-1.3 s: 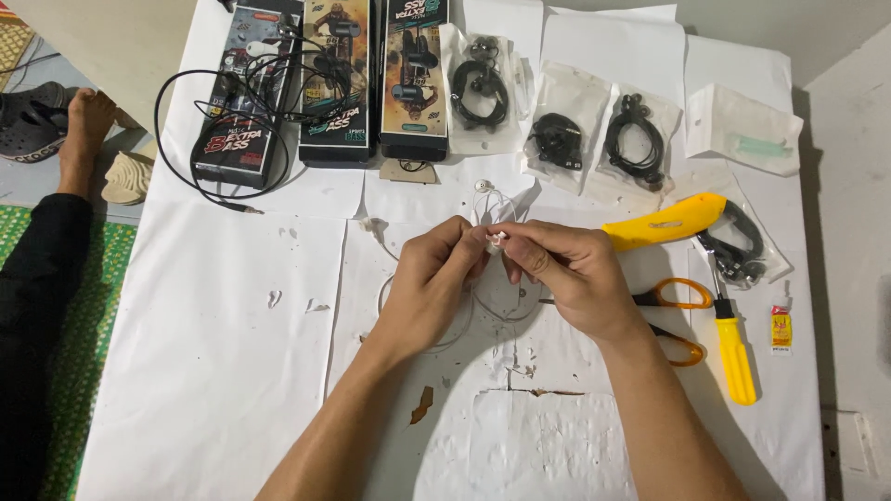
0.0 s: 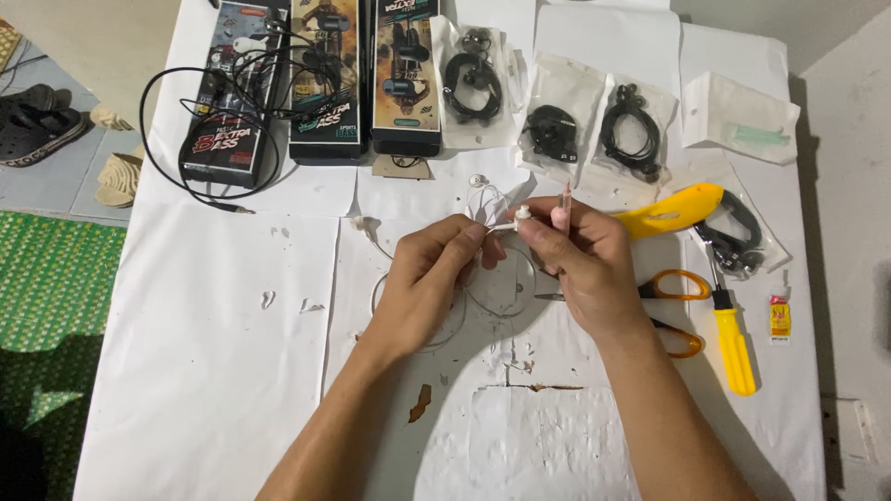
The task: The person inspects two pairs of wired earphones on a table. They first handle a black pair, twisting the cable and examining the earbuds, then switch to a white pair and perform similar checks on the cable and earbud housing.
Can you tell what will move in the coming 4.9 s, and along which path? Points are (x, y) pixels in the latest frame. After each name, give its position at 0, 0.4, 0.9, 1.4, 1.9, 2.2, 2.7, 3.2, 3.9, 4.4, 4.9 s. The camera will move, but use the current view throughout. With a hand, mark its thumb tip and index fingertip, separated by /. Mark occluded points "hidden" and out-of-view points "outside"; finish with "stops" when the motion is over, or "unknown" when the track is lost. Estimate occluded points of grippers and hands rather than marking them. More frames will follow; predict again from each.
small pink craft knife: (562, 213) (563, 213) (564, 213) (564, 209) (567, 207) (549, 215) hidden hidden hidden (550, 230) (551, 227)
left hand: (477, 227)/(498, 264) (497, 237)/(511, 256) (490, 233)/(507, 250) (492, 237)/(497, 237) (491, 235)/(495, 235) (500, 238)/(508, 250) (485, 232)/(493, 256) (484, 226)/(492, 244) (480, 222)/(484, 223) (496, 234)/(487, 222) (487, 227)/(483, 208)
right hand: (529, 228)/(520, 216) (534, 223)/(521, 209) (533, 221)/(521, 210) (531, 217)/(522, 206) (534, 215)/(522, 207) (520, 224)/(508, 214) (530, 209)/(494, 201) (511, 223)/(486, 203) (503, 236)/(499, 199) (509, 230)/(509, 215) (506, 232)/(509, 201)

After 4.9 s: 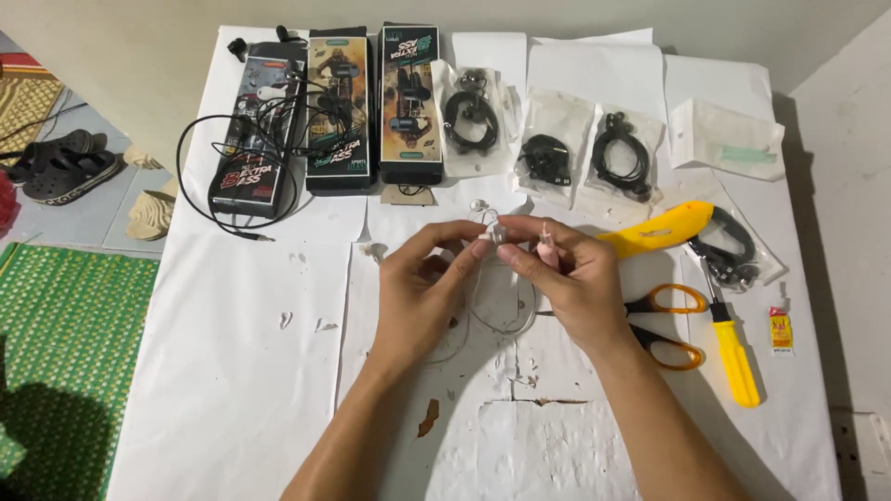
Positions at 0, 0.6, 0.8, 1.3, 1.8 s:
left hand: (486, 250)/(482, 233) (481, 249)/(470, 227) (488, 254)/(473, 232) (488, 255)/(470, 229) (466, 239)/(468, 221)
right hand: (505, 255)/(507, 226) (517, 250)/(491, 234) (507, 252)/(485, 246) (526, 238)/(496, 229) (528, 237)/(498, 225)

